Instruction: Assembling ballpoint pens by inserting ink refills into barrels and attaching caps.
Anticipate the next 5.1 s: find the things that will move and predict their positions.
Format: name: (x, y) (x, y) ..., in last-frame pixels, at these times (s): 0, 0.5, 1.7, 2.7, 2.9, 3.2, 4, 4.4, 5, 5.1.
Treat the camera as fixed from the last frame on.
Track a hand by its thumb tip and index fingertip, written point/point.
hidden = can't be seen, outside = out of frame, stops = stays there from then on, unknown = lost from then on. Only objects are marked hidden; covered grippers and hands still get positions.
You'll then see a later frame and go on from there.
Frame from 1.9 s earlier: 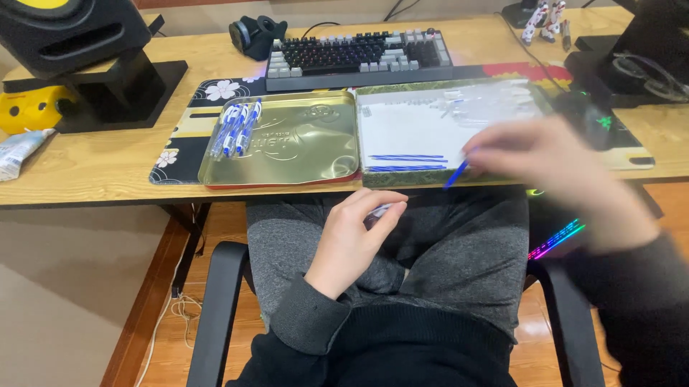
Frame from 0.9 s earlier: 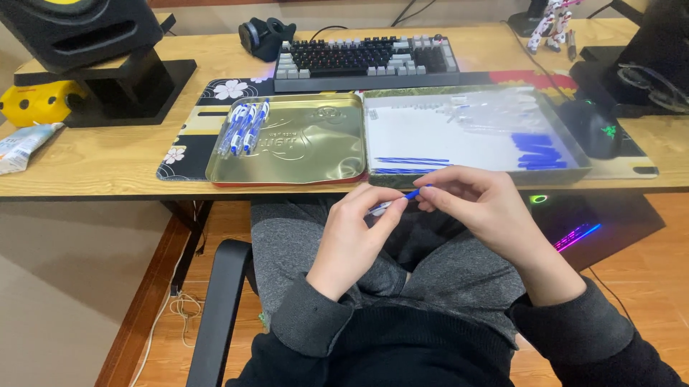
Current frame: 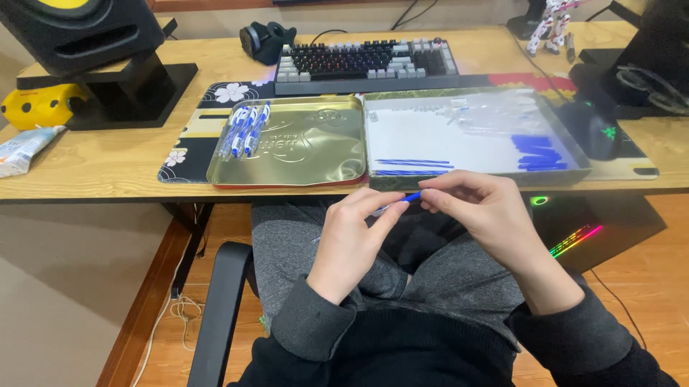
clear pen barrel with white clip: (382, 209) (384, 210) (391, 211) (421, 215) (423, 208) (418, 215) (421, 216) (394, 185) (293, 109) (285, 121)
left hand: (404, 206)/(406, 193) (406, 209)/(405, 196) (411, 212)/(412, 194) (418, 228)/(418, 202) (410, 215)/(414, 204) (412, 218)/(415, 208) (418, 220)/(419, 209) (386, 194)/(385, 191) (300, 110)/(293, 104) (303, 131)/(300, 121)
right hand: (425, 196)/(421, 183) (428, 193)/(424, 182) (437, 192)/(439, 184) (444, 211)/(438, 206) (454, 195)/(435, 202) (448, 199)/(418, 209) (453, 197)/(423, 206) (469, 189)/(434, 192) (461, 196)/(435, 195) (461, 197)/(436, 197)

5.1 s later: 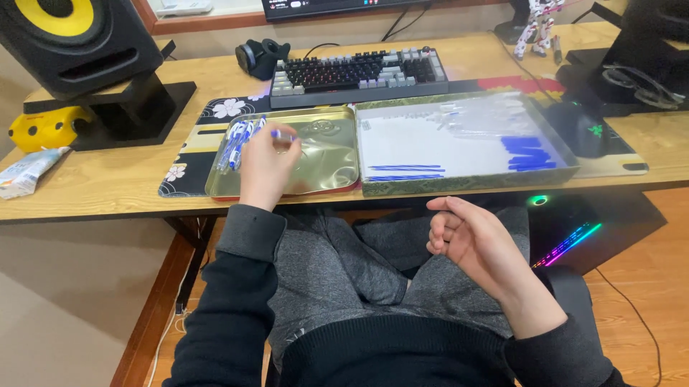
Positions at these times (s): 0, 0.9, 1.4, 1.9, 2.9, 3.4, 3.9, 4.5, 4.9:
clear pen barrel with white clip: (280, 135) (257, 131) hidden hidden hidden hidden hidden hidden hidden
clear pen barrel with white clip: hidden hidden hidden hidden (436, 92) (332, 165) (332, 181) (366, 213) (391, 237)
blue ink refill: hidden hidden hidden hidden hidden hidden hidden (385, 176) (396, 166)
left hand: (297, 144)/(294, 135) (266, 151)/(265, 151) (272, 151)/(264, 155) (286, 150)/(274, 141) (366, 148)/(367, 133) (333, 178)/(325, 164) (324, 185)/(320, 172) (359, 201)/(368, 183) (395, 225)/(400, 220)
right hand: (452, 202)/(428, 203) (452, 205)/(429, 208) (455, 140)/(439, 150) (467, 134)/(473, 122) (442, 112)/(439, 98) (395, 155)/(394, 151) (383, 176)/(383, 170) (376, 173)/(382, 172) (396, 167)/(400, 165)

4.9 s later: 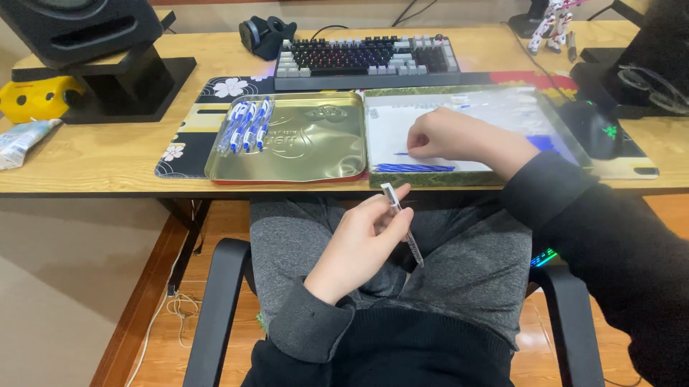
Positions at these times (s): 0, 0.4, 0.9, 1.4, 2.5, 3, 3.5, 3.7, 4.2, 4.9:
clear pen barrel with white clip: (404, 225) (404, 225) (405, 225) (402, 227) (403, 205) (390, 200) (387, 195) (385, 197) (385, 193) (379, 192)
blue ink refill: (407, 153) (425, 150) (407, 156) hidden hidden hidden hidden hidden hidden hidden
left hand: (410, 213)/(413, 208) (412, 214)/(412, 198) (412, 215)/(412, 200) (407, 214)/(410, 201) (405, 218)/(404, 194) (397, 204)/(401, 181) (395, 201)/(399, 177) (394, 202)/(397, 177) (392, 198)/(392, 175) (388, 196)/(386, 177)
right hand: (408, 154)/(411, 152) (428, 152)/(431, 149) (398, 156)/(400, 155) (451, 128)/(453, 128) (435, 130)/(426, 124) (418, 185)/(405, 177) (416, 181)/(404, 174) (415, 184)/(404, 178) (420, 143)/(416, 143) (417, 147)/(420, 149)

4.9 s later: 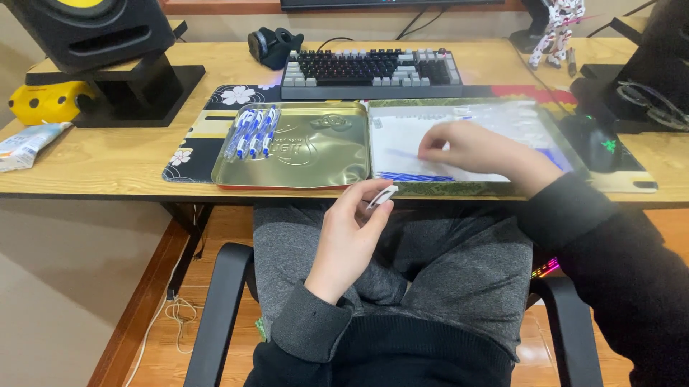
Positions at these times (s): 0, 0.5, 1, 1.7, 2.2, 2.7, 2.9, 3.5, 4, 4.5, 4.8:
clear pen barrel with white clip: (381, 199) (363, 202) (354, 202) (359, 205) (362, 206) (375, 208) (375, 214) stops
blue ink refill: (418, 157) (409, 163) (423, 167) (423, 152) (422, 158) (401, 193) hidden hidden hidden hidden hidden
blue pen plunger cap: hidden hidden hidden hidden hidden hidden hidden (521, 154) (451, 185) (434, 189) (421, 190)
left hand: (390, 202)/(388, 184) (378, 194)/(372, 184) (372, 190)/(374, 180) (379, 192)/(380, 183) (385, 195)/(384, 186) (394, 201)/(399, 198) (397, 205)/(402, 202) (397, 206)/(402, 203) (407, 211)/(408, 203) (401, 207)/(400, 196) (401, 206)/(399, 197)
right hand: (419, 156)/(421, 158) (429, 168)/(404, 171) (438, 168)/(397, 167) (469, 106)/(402, 161) (456, 120)/(398, 170) (481, 147)/(477, 149) (516, 160)/(520, 172) (533, 159)/(536, 174) (447, 179)/(440, 165) (414, 198)/(405, 196) (417, 195)/(400, 194)

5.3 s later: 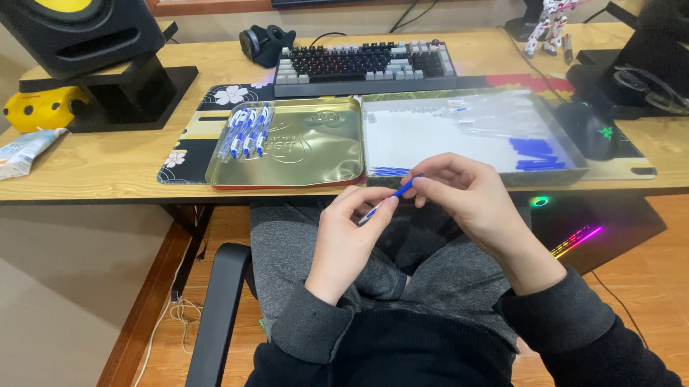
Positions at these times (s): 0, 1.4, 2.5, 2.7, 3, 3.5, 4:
clear pen barrel with white clip: (370, 214) (369, 216) (405, 210) (403, 212) (396, 211) (397, 200) (404, 204)
blue pen plunger cap: (405, 188) (408, 193) (438, 199) (434, 202) (429, 198) (422, 192) (431, 196)
left hand: (393, 202)/(394, 193) (393, 206)/(396, 198) (404, 219)/(408, 203) (400, 221)/(406, 204) (396, 218)/(402, 201) (389, 207)/(394, 197) (400, 209)/(403, 202)
right hand: (416, 183)/(409, 168) (416, 192)/(407, 177) (452, 187)/(424, 192) (440, 188)/(406, 198) (427, 193)/(404, 198) (440, 173)/(394, 189) (448, 177)/(400, 193)

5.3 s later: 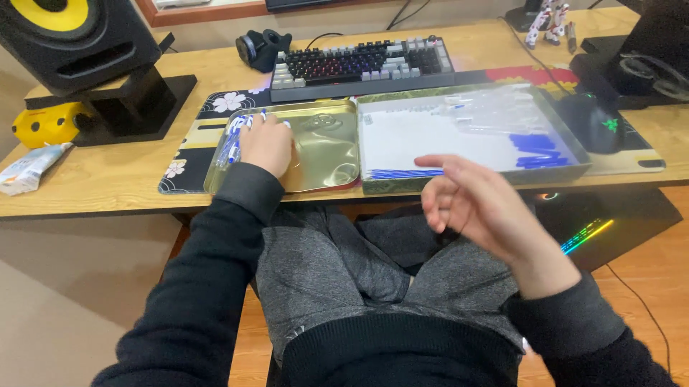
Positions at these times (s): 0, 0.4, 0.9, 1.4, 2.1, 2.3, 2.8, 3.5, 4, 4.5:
clear pen barrel with white clip: hidden hidden (469, 122) (424, 124) (365, 199) (381, 211) (380, 225) (379, 210) stops
left hand: (285, 142)/(287, 142) (283, 134)/(274, 135) (284, 130)/(274, 130) (369, 129)/(373, 108) (360, 196)/(360, 186) (372, 197)/(374, 195) (373, 199)/(385, 210) (387, 215)/(386, 211) stops
right hand: (451, 165)/(416, 160) (445, 117)/(444, 114) (473, 135)/(469, 123) (435, 86)/(431, 72) (380, 172)/(383, 166) (380, 174)/(383, 172) (372, 179)/(372, 172) (363, 173)/(365, 169) (382, 130)/(374, 118) (381, 131)/(373, 121)

